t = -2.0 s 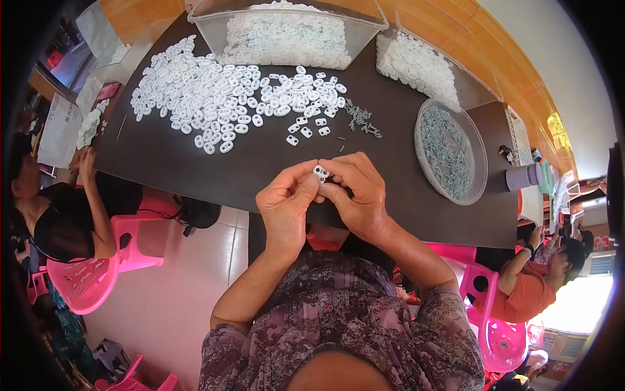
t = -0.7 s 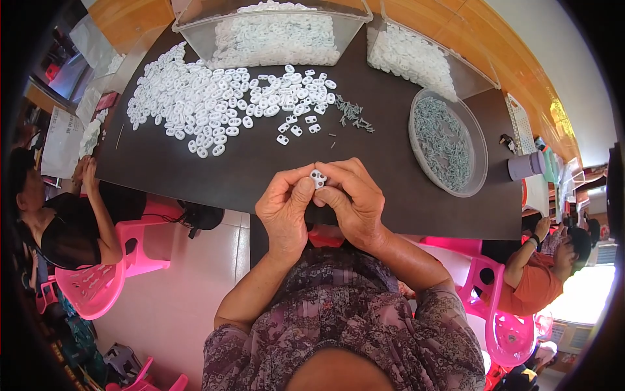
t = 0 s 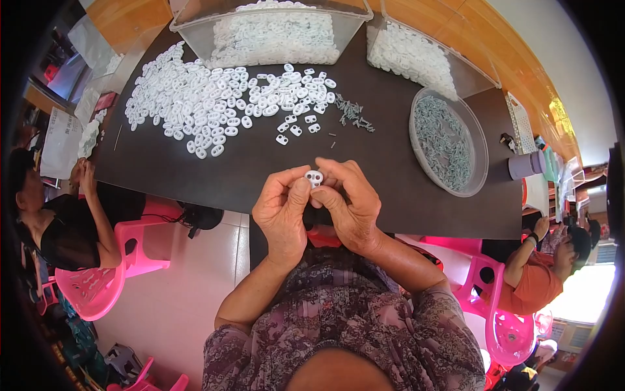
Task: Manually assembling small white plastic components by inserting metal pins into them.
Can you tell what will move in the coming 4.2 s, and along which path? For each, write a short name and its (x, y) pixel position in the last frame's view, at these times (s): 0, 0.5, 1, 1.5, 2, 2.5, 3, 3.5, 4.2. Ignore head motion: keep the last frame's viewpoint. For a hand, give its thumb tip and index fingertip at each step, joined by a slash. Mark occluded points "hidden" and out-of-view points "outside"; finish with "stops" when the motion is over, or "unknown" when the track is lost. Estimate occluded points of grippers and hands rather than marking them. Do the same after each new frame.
white two-hole cord lock assembly: (313, 178) (314, 182) (317, 194) (314, 186) (436, 48) hidden hidden hidden hidden
white rectangular two-hole insert: (282, 140) (282, 140) (282, 140) (282, 140) (284, 139) (288, 144) (292, 150) (296, 155) (306, 172)
small grey metal pin: (333, 145) (333, 145) (333, 145) (333, 145) (333, 145) (333, 145) (331, 146) (328, 147) (313, 173)
left hand: (304, 180)/(306, 169) (303, 187)/(307, 173) (306, 198)/(309, 185) (298, 190)/(304, 174) (278, 145)/(277, 135) (279, 145)/(280, 138) (278, 147)/(278, 137) (294, 161)/(294, 149) (308, 173)/(309, 170)
right hand: (320, 188)/(320, 165) (309, 191)/(319, 171) (314, 198)/(322, 184) (323, 189)/(321, 176) (445, 50)/(445, 43) (433, 40)/(434, 34) (342, 143)/(337, 140) (339, 144)/(340, 145) (324, 175)/(321, 164)

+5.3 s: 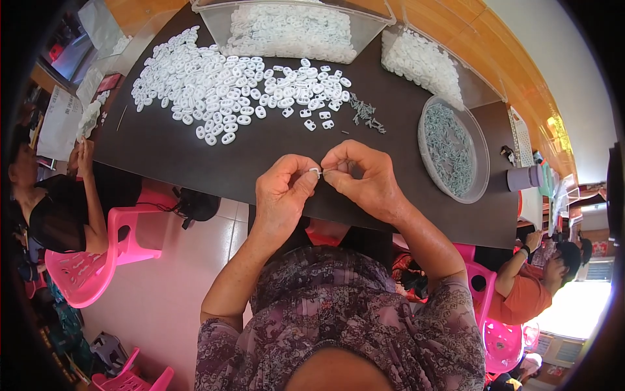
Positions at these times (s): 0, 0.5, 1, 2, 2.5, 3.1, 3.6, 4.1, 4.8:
white rectangular two-hole insert: (314, 172) (313, 173) (312, 170) (304, 162) (302, 162) (305, 164) (308, 169) stops
white oval two-hole shell: (334, 106) (334, 106) (334, 106) (337, 96) (327, 157) (326, 159) (323, 159) (318, 161) (312, 164)
small grey metal pin: (322, 172) (320, 173) (318, 169) (313, 161) (312, 159) (313, 161) (315, 165) (313, 166) hidden
left hand: (317, 171)/(316, 169) (317, 174)/(315, 172) (314, 171)/(315, 171) (304, 163)/(306, 159) (302, 160)/(307, 158) (304, 165)/(307, 159) (311, 170)/(310, 161) (312, 172)/(310, 163) (308, 170)/(307, 153)
right hand: (329, 175)/(328, 168) (325, 177)/(323, 169) (323, 172)/(322, 165) (341, 96)/(343, 90) (334, 157)/(331, 148) (332, 160)/(325, 150) (332, 156)/(321, 147) (327, 161)/(318, 153) (321, 179)/(314, 162)

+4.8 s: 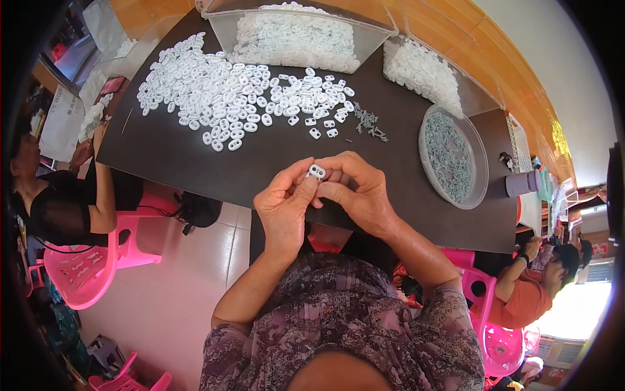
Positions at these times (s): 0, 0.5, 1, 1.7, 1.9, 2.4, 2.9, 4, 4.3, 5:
white rectangular two-hole insert: (313, 176) (319, 183) (319, 188) (319, 193) (319, 193) (320, 195) (321, 201) (323, 204) (323, 206) (462, 59)
white oval two-hole shell: (317, 171) (321, 177) (320, 182) (318, 187) (319, 188) (320, 190) (320, 196) (324, 201) (323, 203) (461, 58)
left hand: (313, 177)/(312, 160) (312, 181)/(315, 167) (310, 182)/(313, 172) (308, 191)/(307, 182) (308, 191)/(308, 183) (310, 192)/(309, 179) (311, 201)/(314, 188) (317, 204)/(314, 192) (317, 204)/(314, 192) (342, 149)/(346, 144)
right hand: (325, 186)/(319, 169) (326, 191)/(325, 171) (327, 190)/(324, 172) (317, 196)/(323, 175) (319, 196)/(324, 176) (316, 199)/(325, 179) (315, 203)/(325, 185) (316, 204)/(326, 191) (323, 208)/(326, 192) (466, 58)/(467, 56)

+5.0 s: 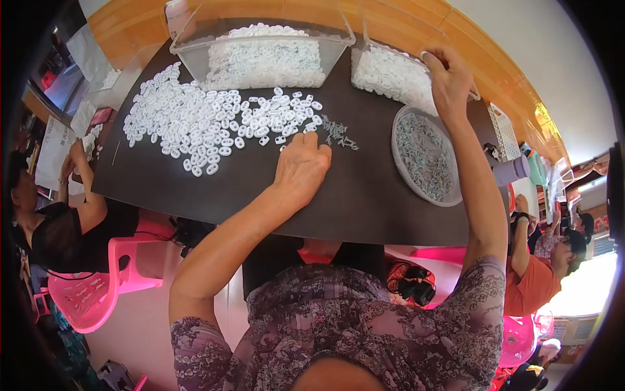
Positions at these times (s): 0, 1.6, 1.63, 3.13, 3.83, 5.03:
small grey metal pin: hidden (327, 182) (328, 182) (293, 192) (290, 195) (295, 178)
left hand: (314, 163)/(318, 158) (280, 154)/(287, 149) (280, 155)/(287, 150) (287, 191)/(292, 188) (290, 195)/(294, 193) (286, 179)/(292, 177)
right hand: (428, 54)/(429, 52) (336, 183)/(337, 181) (336, 183)/(337, 181) (305, 190)/(303, 188) (300, 193)/(300, 195) (362, 367)/(372, 368)

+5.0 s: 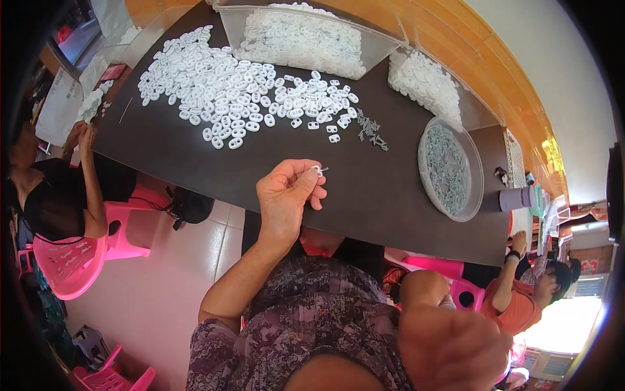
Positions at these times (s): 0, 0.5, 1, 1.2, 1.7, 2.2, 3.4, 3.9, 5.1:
white rectangular two-hole insert: (316, 170) (312, 168) (315, 170) (314, 171) (314, 168) (308, 173) (310, 181) stops
white oval two-hole shell: (352, 112) (352, 112) (343, 109) (344, 108) (332, 170) (326, 172) (327, 172) (322, 175) (313, 175)
small grey metal pin: (324, 169) (320, 166) (322, 169) (322, 170) (321, 166) (316, 171) (318, 179) (314, 180) hidden
left hand: (312, 168)/(317, 167) (308, 165)/(312, 164) (311, 170)/(313, 166) (311, 169)/(314, 166) (310, 167)/(315, 164) (303, 170)/(310, 168) (311, 185)/(311, 171) (310, 186)/(309, 175) (309, 181)/(309, 163)
right hand: (405, 367)/(411, 367) (348, 151)/(347, 147) (345, 109)/(348, 107) (349, 110)/(352, 107) (337, 172)/(333, 162) (332, 171)/(325, 163) (332, 177)/(329, 162) (327, 178)/(324, 163) (319, 190)/(316, 169)

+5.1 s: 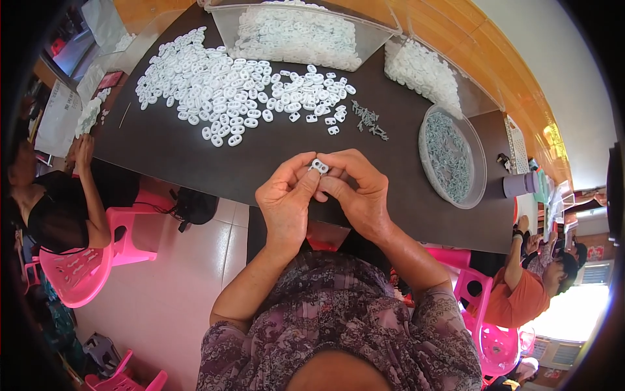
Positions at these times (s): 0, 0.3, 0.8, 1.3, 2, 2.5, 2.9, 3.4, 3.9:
white rectangular two-hole insert: (315, 171) (320, 173) (321, 179) (321, 182) (315, 189) (318, 193) (318, 193) hidden hidden
white oval two-hole shell: (320, 166) (322, 168) (323, 174) (322, 175) (315, 182) (318, 188) (318, 190) hidden hidden
left hand: (315, 172)/(315, 154) (314, 168)/(317, 155) (314, 175)/(317, 164) (314, 178)/(318, 163) (302, 184)/(306, 173) (307, 191)/(311, 181) (308, 189)/(313, 183) (324, 143)/(329, 136) (327, 144)/(329, 136)
right hand: (326, 181)/(323, 160) (327, 181)/(325, 161) (326, 187)/(327, 167) (324, 190)/(327, 170) (311, 194)/(320, 172) (313, 196)/(325, 179) (317, 191)/(325, 182) (420, 85)/(422, 79) (452, 50)/(452, 47)

